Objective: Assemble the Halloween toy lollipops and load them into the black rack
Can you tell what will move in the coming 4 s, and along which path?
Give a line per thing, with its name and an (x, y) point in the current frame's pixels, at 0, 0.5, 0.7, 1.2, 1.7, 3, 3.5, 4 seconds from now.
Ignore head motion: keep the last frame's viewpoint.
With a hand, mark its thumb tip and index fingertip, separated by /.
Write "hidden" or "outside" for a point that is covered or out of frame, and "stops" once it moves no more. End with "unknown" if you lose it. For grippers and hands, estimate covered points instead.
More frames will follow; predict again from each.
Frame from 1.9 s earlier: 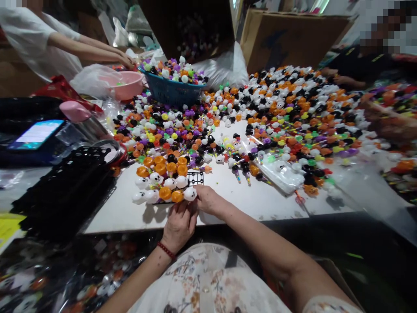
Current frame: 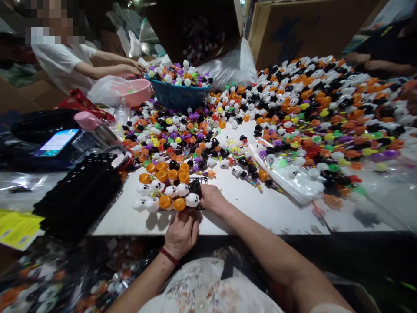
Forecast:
black-headed toy lollipop: hidden hidden hidden (257, 170) (257, 170) (202, 174) (204, 175) (202, 179)
left hand: (195, 222)/(197, 210) (193, 234)/(201, 225) (204, 212)/(211, 190) (200, 193)/(204, 190) (213, 202)/(212, 185) (205, 196)/(210, 181) (205, 193)/(209, 176) (202, 195)/(207, 177)

